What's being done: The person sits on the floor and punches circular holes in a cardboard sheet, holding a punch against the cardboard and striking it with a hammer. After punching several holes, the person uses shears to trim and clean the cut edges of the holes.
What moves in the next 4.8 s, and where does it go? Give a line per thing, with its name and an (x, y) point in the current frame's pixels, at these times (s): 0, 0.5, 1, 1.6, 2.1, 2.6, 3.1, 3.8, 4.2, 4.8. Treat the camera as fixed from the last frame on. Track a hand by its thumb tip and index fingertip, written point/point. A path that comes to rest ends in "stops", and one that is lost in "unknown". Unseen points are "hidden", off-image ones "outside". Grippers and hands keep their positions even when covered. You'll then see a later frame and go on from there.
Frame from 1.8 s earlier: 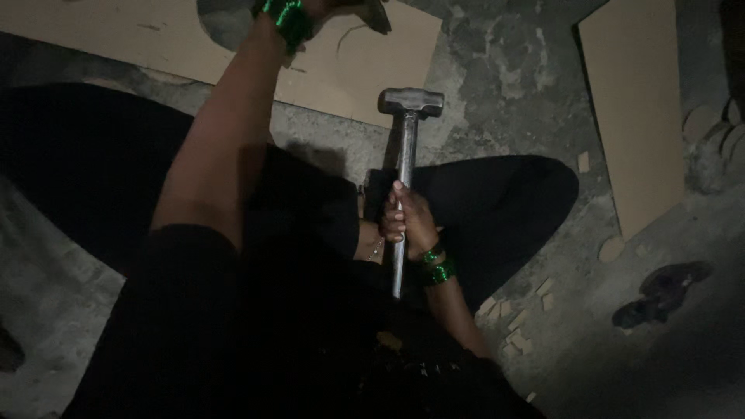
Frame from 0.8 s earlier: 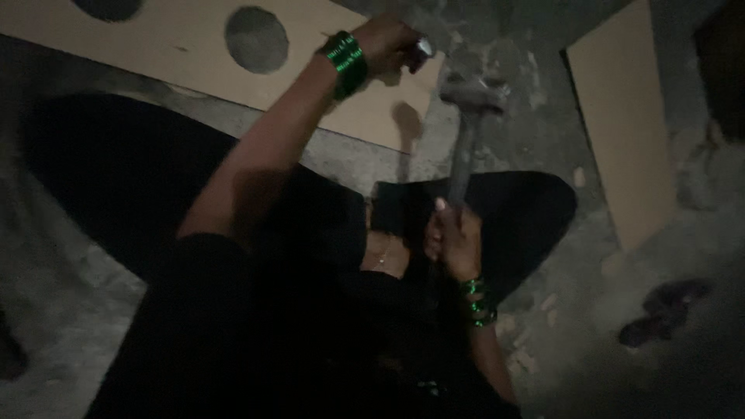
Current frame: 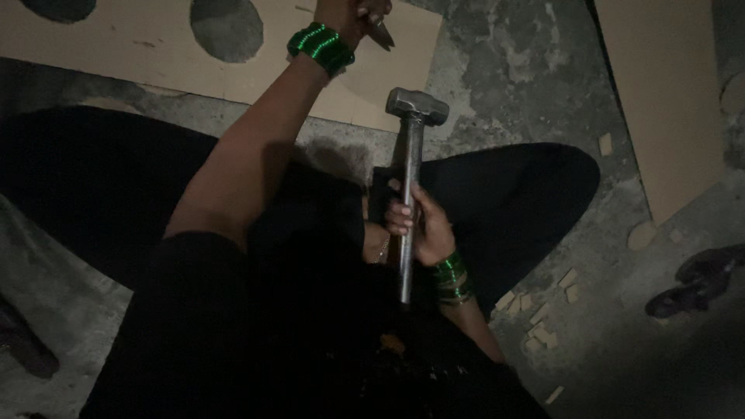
steel hammer: (412, 175) (434, 161) (461, 145) (420, 173) (428, 178) (437, 183) (421, 181) (424, 178) (744, 273) (453, 180)
metal chisel punch: (376, 26) (422, 27) (425, 29) (403, 38) (423, 50) (393, 35) (389, 36) (412, 35) (426, 73) (404, 23)
left hand: outside (440, 33)/(415, 45) (441, 30)/(430, 29) (427, 23)/(408, 45) (442, 55)/(418, 62) (419, 16)/(405, 33) (422, 24)/(405, 41) (434, 48)/(413, 67) (443, 86)/(412, 89) (425, 27)/(415, 31)
right hand: (418, 186)/(400, 190) (617, 184)/(605, 183) (434, 183)/(431, 200) (415, 187)/(410, 204) outside (434, 197)/(427, 218) (422, 193)/(412, 212) (420, 195)/(413, 216) outside (447, 198)/(439, 221)

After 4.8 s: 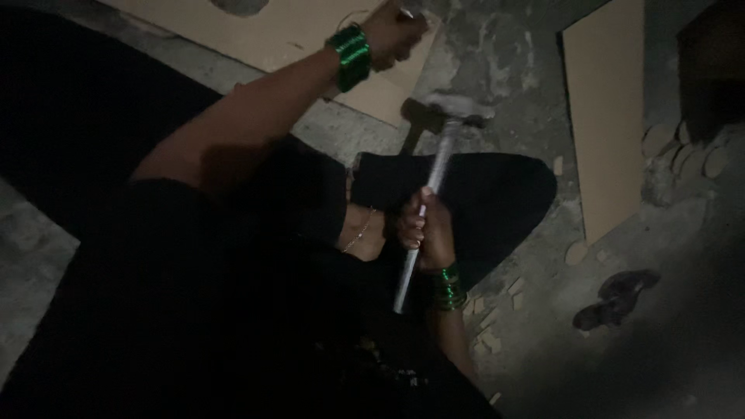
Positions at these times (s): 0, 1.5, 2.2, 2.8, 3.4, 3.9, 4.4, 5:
steel hammer: (436, 175) (435, 157) (415, 137) (400, 142) (399, 142) (727, 6) (408, 152) (439, 121)
metal chisel punch: (406, 23) (400, 52) outside outside outside (375, 13) outside (363, 9)
left hand: (425, 32)/(414, 33) (423, 58)/(403, 76) outside outside outside/(348, 6) (401, 14)/(387, 17) outside (395, 4)/(383, 13)
right hand: (429, 192)/(419, 213) (416, 197)/(418, 214) (405, 159)/(397, 177) (404, 157)/(386, 170) (396, 149)/(386, 166) outside (404, 167)/(405, 188) (433, 172)/(415, 178)

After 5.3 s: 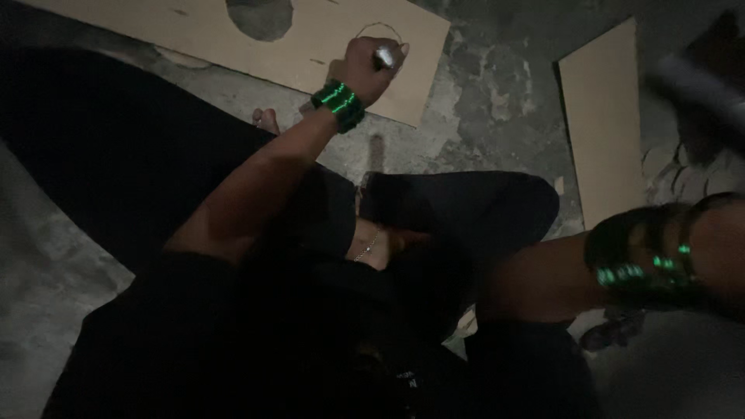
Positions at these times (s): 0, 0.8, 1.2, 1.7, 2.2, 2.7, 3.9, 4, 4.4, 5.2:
steel hammer: (710, 99) (400, 182) (417, 167) (681, 288) (411, 183) (409, 183) (471, 170) (464, 175) (455, 153) (597, 116)
metal chisel punch: (383, 57) (348, 44) (353, 33) (396, 70) (360, 31) (358, 48) (417, 103) (424, 134) (377, 135) (377, 135)
cardboard strip with round holes: (256, 23) (256, 23) (256, 23) (256, 23) (256, 23) (256, 23) (256, 23) (256, 23) outside outside
left hand: (410, 49)/(392, 65) outside/(346, 14) (375, 24)/(359, 35) (417, 60)/(401, 79) (374, 2)/(371, 17) (369, 14)/(363, 32) (433, 130)/(436, 117) (433, 146)/(430, 124) (267, 55)/outside (337, 74)/(360, 10)
right hand: (734, 228)/(732, 211) (402, 187)/(390, 201) (404, 185)/(400, 204) (589, 182)/(583, 184) (411, 187)/(401, 204) (407, 190)/(396, 208) (460, 201)/(438, 219) (452, 194)/(435, 219) (437, 189)/(424, 208) (586, 161)/(604, 156)

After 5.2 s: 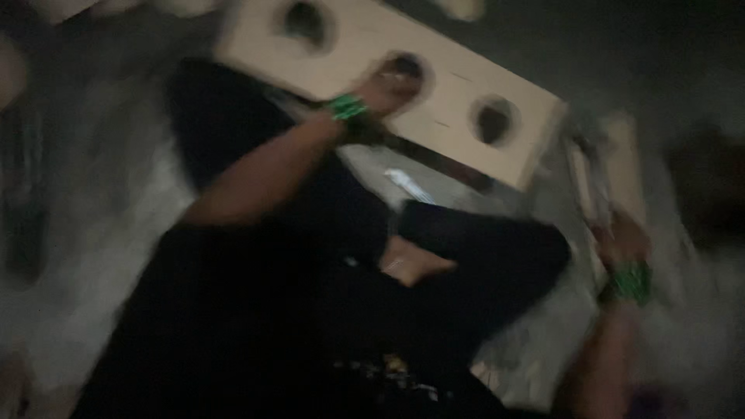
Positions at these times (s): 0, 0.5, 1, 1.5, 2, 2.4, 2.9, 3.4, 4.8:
steel hammer: (597, 192) (601, 226) (607, 270) (615, 330) stops
cardboard strip with round holes: (398, 77) (400, 96) (400, 96) (400, 96) (394, 97) (434, 97) (467, 206) (466, 215) (462, 222)
large metal shears: (26, 198) (26, 198) (108, 113) (446, 321) (448, 317) (454, 322) (462, 332) (465, 327) (468, 318)
left hand: (387, 130)/(412, 88) (57, 174)/outside (143, 109)/(87, 82) (415, 267)/(429, 248) (364, 144)/(385, 114) (423, 164)/(431, 117) (438, 267)/(463, 228) (435, 273)/(460, 237) (431, 278)/(459, 242)
right hand: (589, 226)/(604, 224) (319, 185)/(319, 164) (460, 171)/(504, 128) (480, 318)/(487, 311) (431, 353)/(427, 369) (436, 356)/(431, 367) (448, 368)/(437, 368) (451, 369)/(438, 368) (450, 354)/(440, 365)

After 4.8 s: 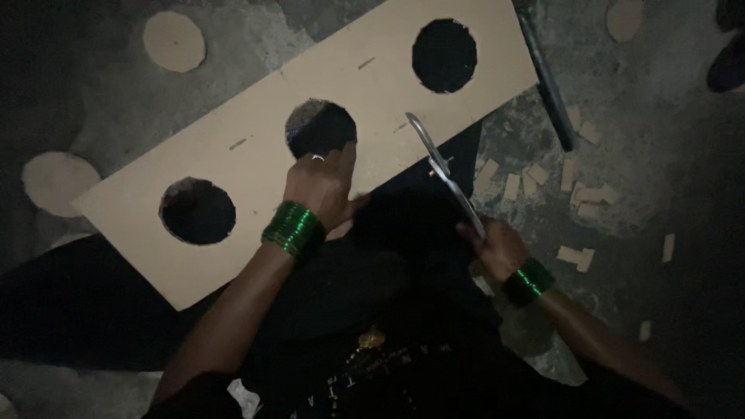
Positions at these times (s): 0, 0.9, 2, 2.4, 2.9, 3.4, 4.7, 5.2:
cardboard strip with round holes: (318, 133) (318, 112) (325, 120) (284, 84) (356, 168) (356, 142) (420, 26) (432, 41)
large metal shears: (447, 178) (449, 181) (444, 170) (432, 193) (459, 226) (459, 226) (452, 186) (456, 186)
left hand: (364, 200)/(349, 144) (370, 177)/(351, 122) (378, 182)/(360, 134) (353, 142)/(319, 109) (389, 235)/(387, 183) (396, 211)/(372, 146) (374, 134)/(331, 106) (387, 156)/(340, 110)
right hand: (462, 224)/(468, 236) (469, 225)/(465, 222) (460, 221)/(473, 237) (456, 233)/(470, 199) (446, 181)/(448, 161) (521, 215)/(533, 169) (477, 250)/(480, 215) (474, 244)/(475, 213)

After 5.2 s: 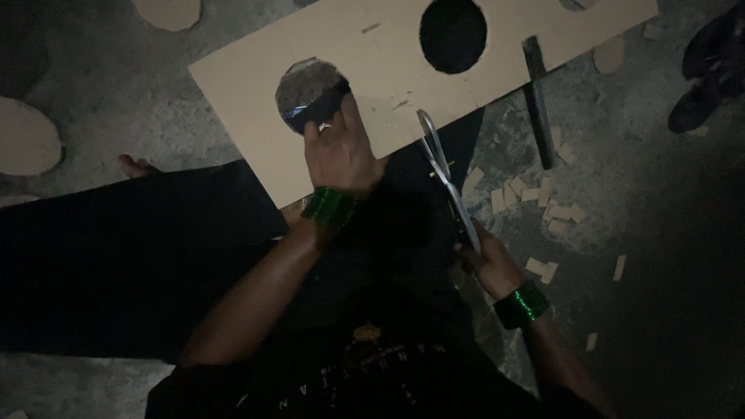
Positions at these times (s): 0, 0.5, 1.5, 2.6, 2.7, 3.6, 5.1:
cardboard strip with round holes: (447, 41) (443, 41) (447, 60) (461, 51) (463, 53) (469, 42) (299, 41)
large metal shears: (449, 186) (447, 181) (447, 185) (447, 185) (447, 186) (435, 175) (394, 172)
left hand: (385, 149)/(346, 96) (383, 152)/(346, 99) (388, 164)/(350, 112) (394, 153)/(363, 97) (397, 153)/(364, 100) (397, 155)/(385, 124) (221, 88)/(218, 27)
right hand: (458, 244)/(460, 215) (452, 229)/(461, 236) (453, 230)/(462, 234) (457, 231)/(461, 259) (458, 231)/(458, 256) (439, 224)/(447, 208) (408, 185)/(403, 177)

